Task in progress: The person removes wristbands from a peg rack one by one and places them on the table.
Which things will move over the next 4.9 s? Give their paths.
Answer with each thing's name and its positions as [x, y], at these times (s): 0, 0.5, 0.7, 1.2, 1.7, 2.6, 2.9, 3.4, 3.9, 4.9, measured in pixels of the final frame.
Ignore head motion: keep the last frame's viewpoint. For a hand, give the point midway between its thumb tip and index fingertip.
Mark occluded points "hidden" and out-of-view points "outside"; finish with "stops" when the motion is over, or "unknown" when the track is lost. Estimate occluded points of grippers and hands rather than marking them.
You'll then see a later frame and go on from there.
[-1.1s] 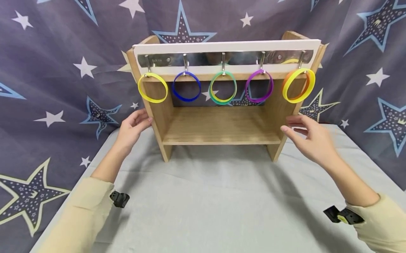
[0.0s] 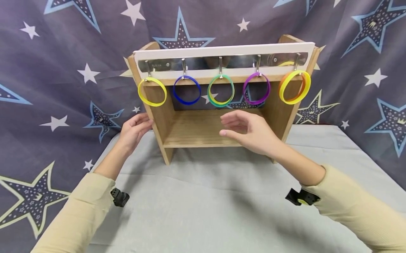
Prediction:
yellow wristband: [152, 92] [152, 92] [152, 92] [152, 92] [152, 92] [152, 92] [151, 92] [149, 92] [146, 97] [168, 137]
right hand: [217, 127] [198, 123] [190, 119] [174, 111] [164, 107] [161, 97] [158, 99] [156, 94] [159, 98] [175, 132]

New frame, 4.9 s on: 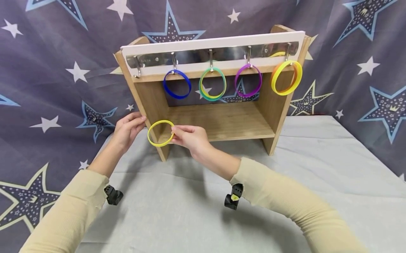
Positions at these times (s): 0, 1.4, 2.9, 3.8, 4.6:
yellow wristband: [161, 134] [162, 171] [163, 179] stops
right hand: [168, 129] [167, 164] [167, 168] [176, 155] [187, 130]

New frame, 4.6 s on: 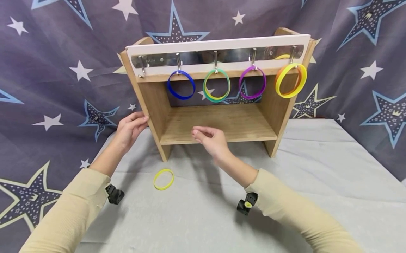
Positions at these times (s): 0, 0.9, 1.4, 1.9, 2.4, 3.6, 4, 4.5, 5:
blue wristband: [181, 85] [181, 85] [181, 85] [180, 87] [180, 87] [181, 110] [183, 128] [188, 144] [189, 167]
right hand: [189, 130] [189, 104] [187, 101] [185, 95] [185, 89] [188, 107] [189, 124] [190, 140] [192, 162]

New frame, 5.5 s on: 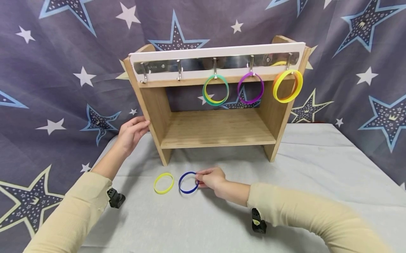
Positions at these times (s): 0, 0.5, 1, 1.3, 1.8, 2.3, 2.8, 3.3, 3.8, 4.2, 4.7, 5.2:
green wristband: [216, 91] [216, 91] [216, 91] [216, 91] [216, 91] [216, 91] [216, 91] [216, 91] [214, 91] [214, 90] [213, 86] [209, 101]
right hand: [192, 175] [189, 174] [195, 171] [199, 172] [207, 157] [214, 133] [220, 114] [224, 100] [219, 100] [219, 96] [221, 90] [216, 100]

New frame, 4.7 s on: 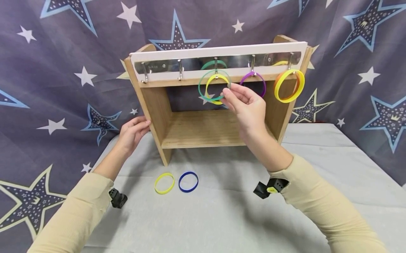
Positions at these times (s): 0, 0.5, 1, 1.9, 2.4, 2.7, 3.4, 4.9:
green wristband: [214, 86] [210, 101] [209, 125] [212, 171] [209, 183] stops
right hand: [222, 89] [217, 100] [215, 122] [217, 165] [213, 176] [212, 176] [215, 166] [225, 107]

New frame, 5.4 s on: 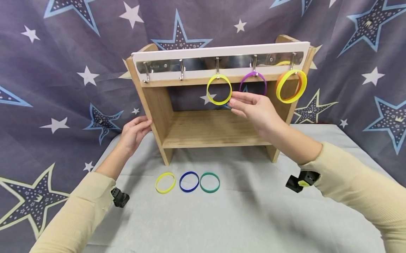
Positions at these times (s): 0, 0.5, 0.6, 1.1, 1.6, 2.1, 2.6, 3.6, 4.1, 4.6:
yellow wristband: [219, 90] [218, 91] [217, 91] [216, 91] [214, 89] [212, 94] [215, 109] [220, 140] [224, 152] [229, 166]
right hand: [226, 98] [225, 98] [224, 98] [221, 97] [222, 91] [221, 95] [222, 107] [226, 136] [229, 148] [233, 161]

